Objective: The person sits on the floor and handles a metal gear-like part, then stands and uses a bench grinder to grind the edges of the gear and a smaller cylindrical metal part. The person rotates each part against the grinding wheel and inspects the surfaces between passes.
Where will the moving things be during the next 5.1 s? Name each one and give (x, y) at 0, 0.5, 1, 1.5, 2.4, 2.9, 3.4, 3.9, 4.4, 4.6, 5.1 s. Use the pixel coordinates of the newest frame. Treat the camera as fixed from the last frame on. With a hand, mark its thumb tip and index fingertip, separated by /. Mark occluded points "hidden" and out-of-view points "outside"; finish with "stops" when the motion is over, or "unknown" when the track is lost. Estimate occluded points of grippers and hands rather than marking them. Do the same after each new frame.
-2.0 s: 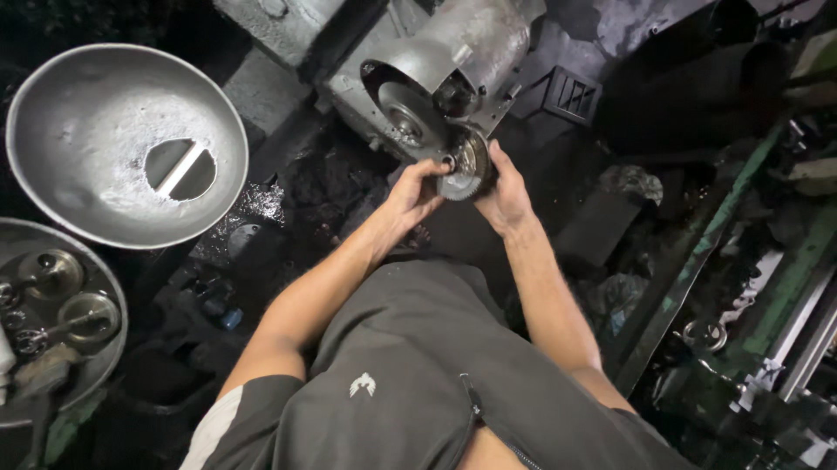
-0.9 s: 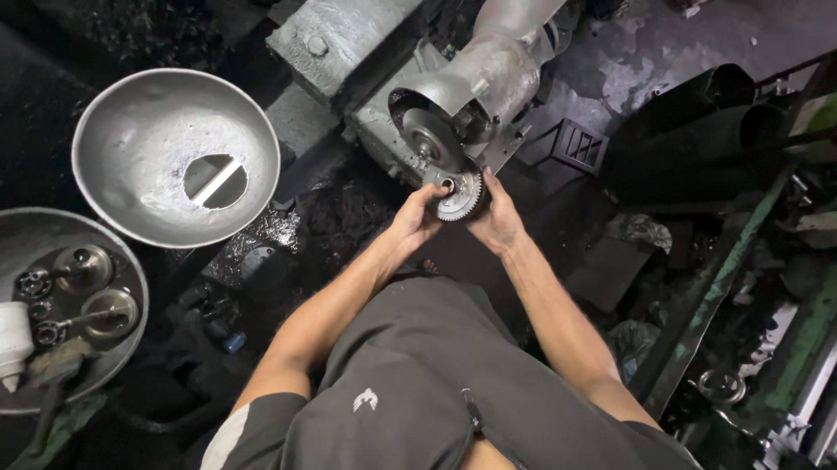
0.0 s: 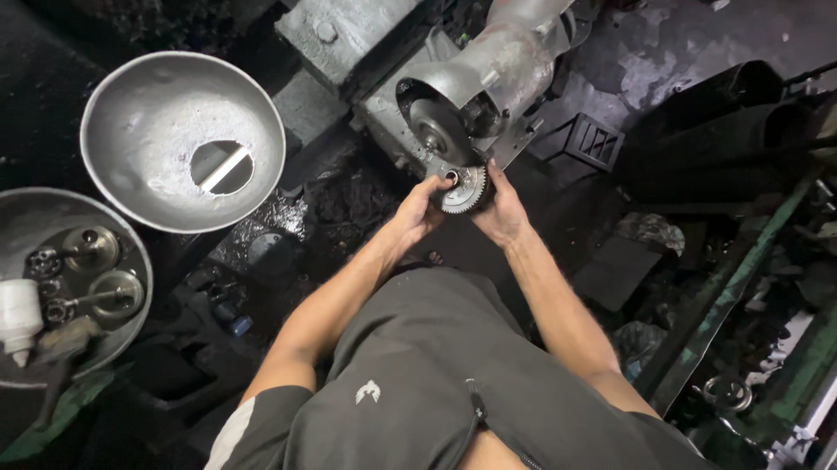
toothed metal gear: (463, 187) (473, 215) (474, 181) (471, 187) (467, 188) (480, 187) (458, 196) (470, 184) (460, 197) (478, 189) (470, 188)
left hand: (455, 177)/(466, 173) (462, 219)/(468, 193) (466, 179)/(470, 164) (467, 182)/(473, 162) (462, 187)/(466, 167) (473, 187)/(477, 164) (453, 197)/(457, 179) (456, 178)/(473, 179) (452, 192)/(462, 183) (465, 183)/(472, 177) (460, 181)/(469, 173)
right hand: (488, 145)/(456, 142) (506, 180)/(469, 186) (503, 148)/(469, 142) (499, 150)/(462, 153) (493, 150)/(465, 152) (509, 151)/(479, 149) (487, 162)/(455, 165) (502, 165)/(474, 157) (493, 173)/(465, 168) (506, 165)/(477, 158) (499, 158)/(461, 155)

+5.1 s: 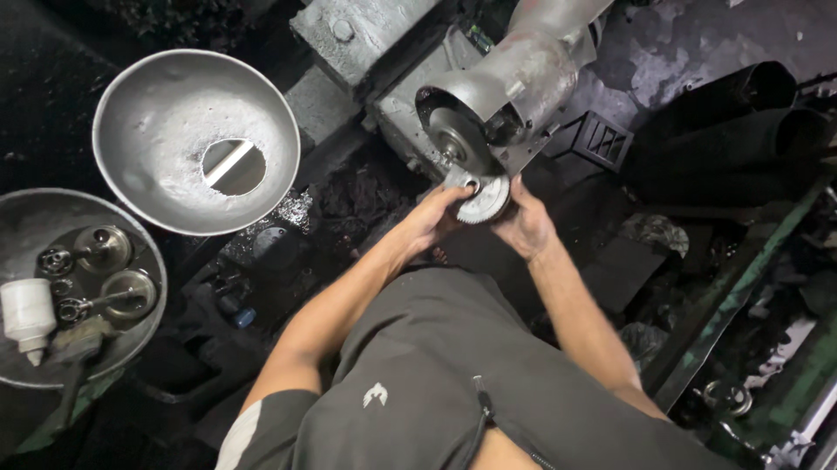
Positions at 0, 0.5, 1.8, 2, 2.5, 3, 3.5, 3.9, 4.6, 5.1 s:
toothed metal gear: (481, 195) (471, 204) (461, 192) (450, 203) (501, 197) (479, 192) (455, 199) (486, 200) (484, 200) (476, 204)
left hand: (472, 187)/(480, 178) (466, 206)/(471, 188) (458, 195)/(452, 168) (447, 209)/(438, 184) (487, 200)/(484, 175) (475, 190)/(473, 161) (451, 202)/(447, 177) (474, 200)/(481, 179) (476, 196)/(485, 173) (469, 197)/(477, 176)
right hand: (514, 167)/(474, 161) (507, 174)/(470, 173) (485, 157)/(451, 159) (479, 170)/(447, 171) (534, 175)/(503, 170) (506, 158)/(476, 156) (482, 168)/(454, 171) (522, 188)/(494, 175) (520, 185)/(492, 165) (509, 181)/(484, 167)

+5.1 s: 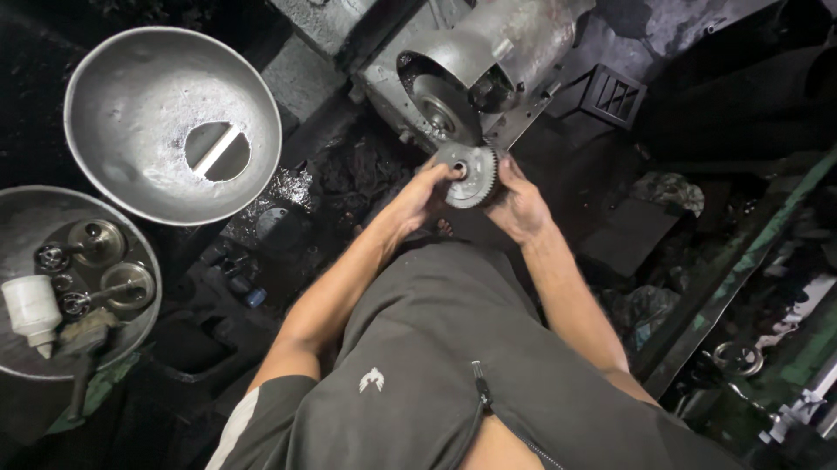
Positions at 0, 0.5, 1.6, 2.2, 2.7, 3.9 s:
toothed metal gear: (469, 175) (460, 167) (472, 176) (485, 175) (457, 170) (433, 258)
left hand: (462, 167)/(471, 145) (453, 161)/(458, 142) (463, 176)/(469, 150) (476, 172)/(488, 148) (450, 164)/(460, 154) (411, 293)/(397, 241)
right hand: (502, 148)/(476, 134) (494, 133)/(460, 128) (503, 162)/(480, 139) (508, 176)/(497, 150) (486, 135)/(453, 131) (455, 222)/(425, 227)

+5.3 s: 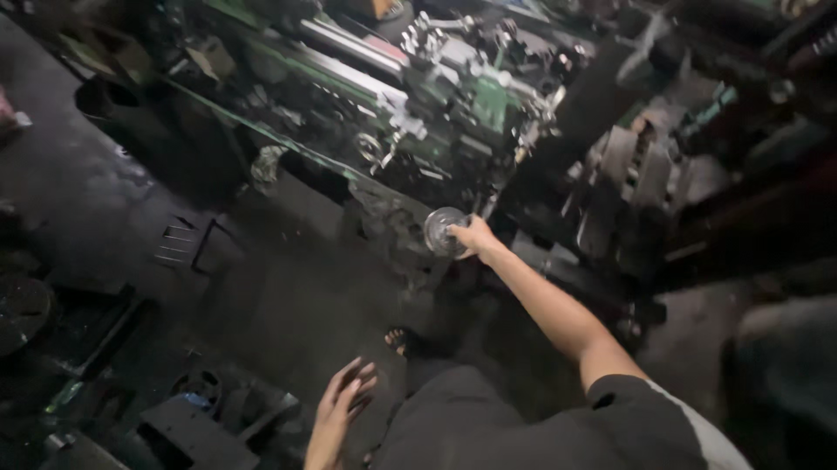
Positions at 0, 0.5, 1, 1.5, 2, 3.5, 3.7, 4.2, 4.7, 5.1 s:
toothed metal gear: (446, 232) (455, 197) (453, 190) (453, 190) hidden hidden hidden hidden hidden hidden
left hand: (352, 381)/(356, 362) (311, 354)/(311, 345) (257, 453)/(252, 444) outside outside outside outside outside outside outside
right hand: (446, 231)/(457, 222) (451, 193)/(462, 172) (378, 228)/(368, 230) (300, 322)/(289, 325) outside outside outside outside outside outside

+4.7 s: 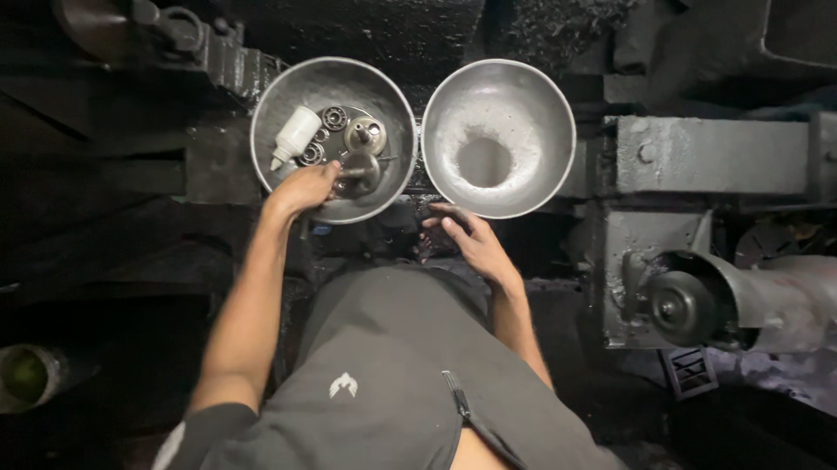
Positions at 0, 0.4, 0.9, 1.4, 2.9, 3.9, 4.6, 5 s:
metal crank disc with shaft: (357, 172) (290, 132) (342, 172) (241, 126) (649, 390) (676, 367) (639, 336) (633, 347)
left hand: (346, 151)/(343, 183) (274, 176)/(299, 175) (328, 176)/(341, 189) (252, 142)/(280, 178) (615, 376)/(610, 357) (653, 362)/(656, 364) (628, 343)/(627, 338) (616, 350)/(617, 333)
right hand: (442, 220)/(429, 205) (407, 215)/(395, 206) (441, 249)/(432, 238) (447, 293)/(441, 281) (656, 395)/(643, 369) (653, 370)/(685, 357) (628, 335)/(624, 328) (632, 357)/(619, 332)

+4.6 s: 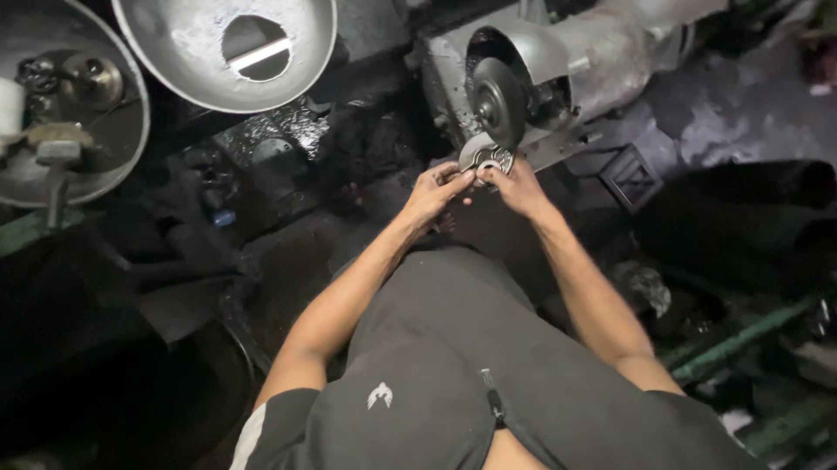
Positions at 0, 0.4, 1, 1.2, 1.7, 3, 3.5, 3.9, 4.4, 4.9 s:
metal crank disc with shaft: (485, 157) (488, 172) (497, 159) (472, 150) (467, 159) (506, 185) (481, 149) (514, 172) (505, 190) (491, 153)
left hand: (478, 169)/(483, 165) (474, 184)/(476, 166) (488, 155)/(497, 142) (466, 156)/(476, 135) (453, 176)/(460, 146) (488, 187)/(503, 176) (468, 151)/(471, 154) (499, 169)/(505, 165) (476, 166)/(499, 180) (483, 134)/(491, 149)
right hand: (469, 160)/(464, 155) (480, 180)/(466, 163) (498, 149)/(475, 148) (473, 155)/(451, 158) (459, 173)/(441, 160) (495, 203)/(485, 179) (483, 149)/(453, 137) (509, 172)/(487, 159) (494, 197)/(491, 172) (487, 145)/(476, 132)

